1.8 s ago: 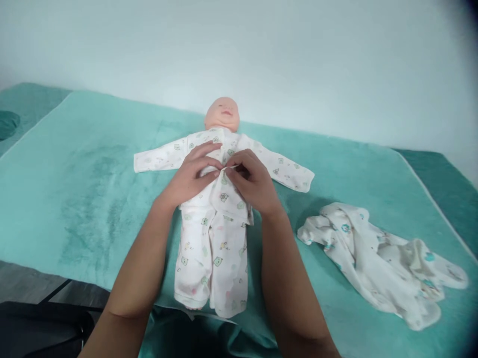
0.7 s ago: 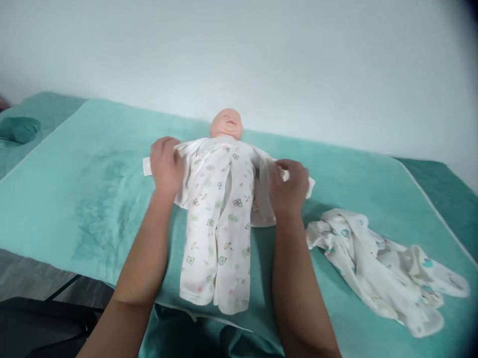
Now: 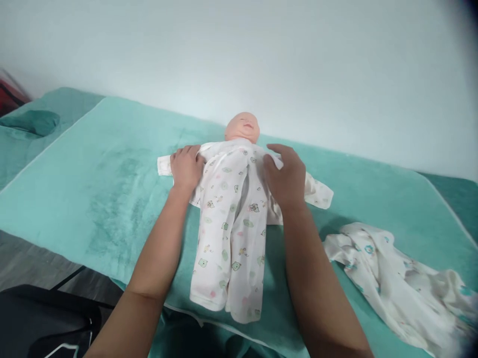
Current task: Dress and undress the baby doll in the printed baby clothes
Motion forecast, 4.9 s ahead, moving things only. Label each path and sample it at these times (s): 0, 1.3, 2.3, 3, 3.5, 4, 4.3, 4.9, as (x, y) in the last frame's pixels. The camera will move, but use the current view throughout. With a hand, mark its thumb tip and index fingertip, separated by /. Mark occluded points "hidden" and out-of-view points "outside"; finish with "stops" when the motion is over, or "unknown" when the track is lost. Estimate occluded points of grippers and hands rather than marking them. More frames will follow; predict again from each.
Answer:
baby doll: (237, 171) (236, 173) (249, 177) (237, 172) (242, 175) (233, 167) (232, 162) (234, 177)
baby shirt with green and pink print: (269, 184) (271, 167) (210, 176) (283, 194) (281, 197) (285, 207) (282, 197) (276, 197)
left hand: (198, 156)/(204, 149) (195, 153)/(202, 151) (196, 156)/(192, 133) (187, 165)/(192, 143) (217, 165)/(231, 150) (286, 175)/(284, 173) (277, 162)/(287, 160) (265, 159)/(263, 155)
right hand: (265, 158)/(262, 149) (213, 160)/(213, 158) (238, 151)/(231, 144) (276, 168)/(270, 154) (289, 183)/(285, 166) (296, 179)/(298, 165) (311, 178)/(320, 166) (326, 175)/(334, 162)

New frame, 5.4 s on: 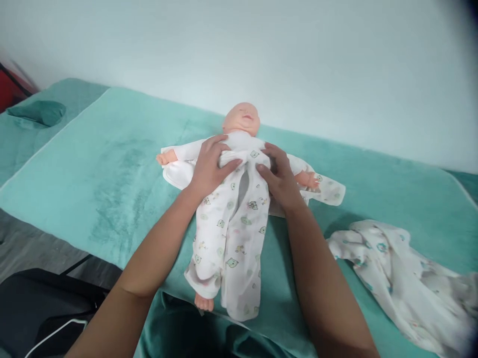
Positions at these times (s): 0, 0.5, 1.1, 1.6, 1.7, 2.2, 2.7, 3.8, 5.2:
baby pants with green and pink print: (233, 227) (231, 240) (227, 247) (224, 247) (225, 249) (224, 251) (224, 253) outside (178, 294)
left hand: (240, 160)/(232, 153) (224, 171)/(212, 185) (210, 209)/(203, 205) (212, 221)/(203, 210) (215, 236)/(203, 215) (206, 232)/(201, 226) (214, 298)/(203, 231) outside (181, 303)/(181, 274)
right hand: (257, 165)/(261, 154) (262, 172)/(271, 190) (252, 229)/(261, 226) (245, 235)/(252, 225) (239, 246)/(250, 231) (245, 243)/(255, 240) (221, 293)/(246, 246) outside outside/(160, 296)

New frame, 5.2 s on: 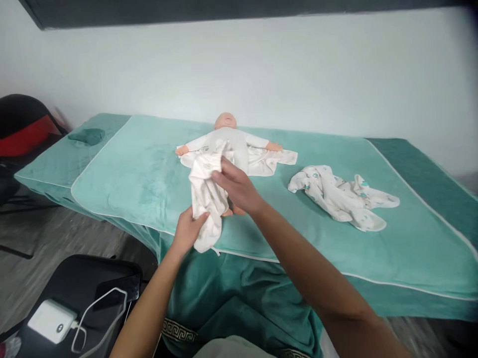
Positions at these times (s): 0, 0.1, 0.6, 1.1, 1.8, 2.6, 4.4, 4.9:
baby doll: (232, 145) (232, 145) (232, 145) (226, 149) (223, 161) (164, 138) stops
baby shirt with green and pink print: (258, 161) (258, 161) (258, 161) (258, 161) (258, 161) (258, 161) (135, 253) (121, 269)
baby pants with green and pink print: (208, 194) (201, 192) (195, 180) (194, 183) (194, 183) (194, 183) (147, 262) (125, 278)
left hand: (208, 211)/(205, 205) (197, 199)/(194, 195) (222, 171)/(218, 166) (228, 162)/(219, 160) (220, 174)/(209, 169) (151, 151)/(144, 142) (141, 263)/(128, 262) unknown
right hand: (211, 174)/(204, 174) (206, 172)/(203, 167) (240, 134)/(245, 127) (228, 129)/(227, 134) (226, 137)/(221, 139) (188, 124)/(191, 125) (197, 272)/(192, 262) (218, 270)/(213, 266)

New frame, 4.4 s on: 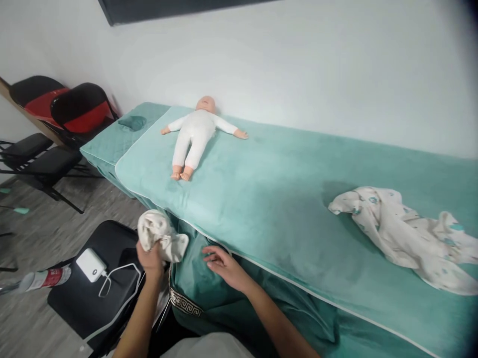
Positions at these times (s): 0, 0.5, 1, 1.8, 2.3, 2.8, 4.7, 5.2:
baby shirt with green and pink print: (157, 231) (147, 241) (135, 253) (135, 277) stops
baby pants with green and pink print: (166, 241) (140, 249) (111, 258) stops
baby shirt with teal print: (396, 234) (396, 234) (396, 234) (396, 220) (410, 227) (410, 227) (400, 232) (430, 183)
right hand: (208, 264)/(204, 252) (229, 268)/(224, 262) (298, 265)/(291, 255) (396, 231)/(413, 224) (283, 340)/(284, 328) outside (328, 223)/(331, 212) outside/(469, 147)

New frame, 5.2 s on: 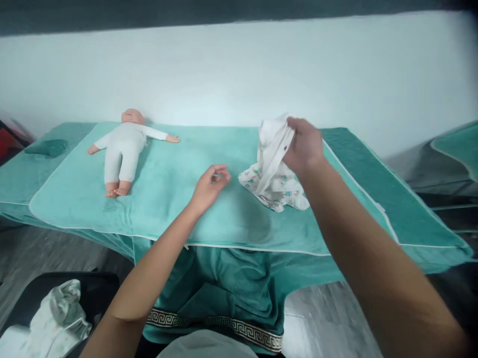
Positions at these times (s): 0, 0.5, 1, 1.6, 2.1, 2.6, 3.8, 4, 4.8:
baby shirt with teal print: (273, 154) (192, 174) (177, 185) (190, 167) (180, 177) (200, 177) (206, 177) stops
right hand: (290, 117)/(278, 130) (210, 181)/(207, 169) (266, 198)/(264, 186) (212, 154)/(208, 151) (190, 163)/(190, 157) (246, 161)/(239, 157) (208, 163)/(205, 157) (210, 158)/(212, 149) (207, 163)/(209, 155)

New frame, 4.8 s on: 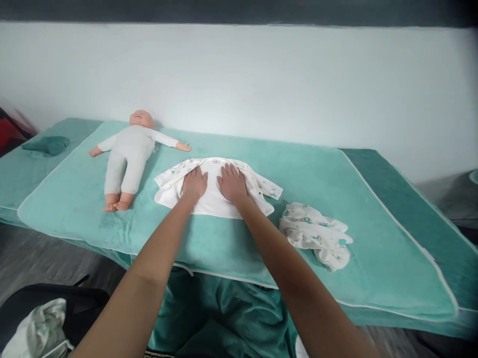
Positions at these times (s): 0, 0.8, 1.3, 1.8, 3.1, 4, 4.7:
left hand: (206, 172)/(199, 166) (202, 186)/(201, 177) (200, 185)/(201, 178) (199, 185)/(201, 179) (196, 188)/(197, 175) (166, 189)/(166, 180) (186, 207)/(187, 203)
right hand: (220, 176)/(222, 167) (271, 189)/(277, 185) (271, 187)/(275, 185) unknown

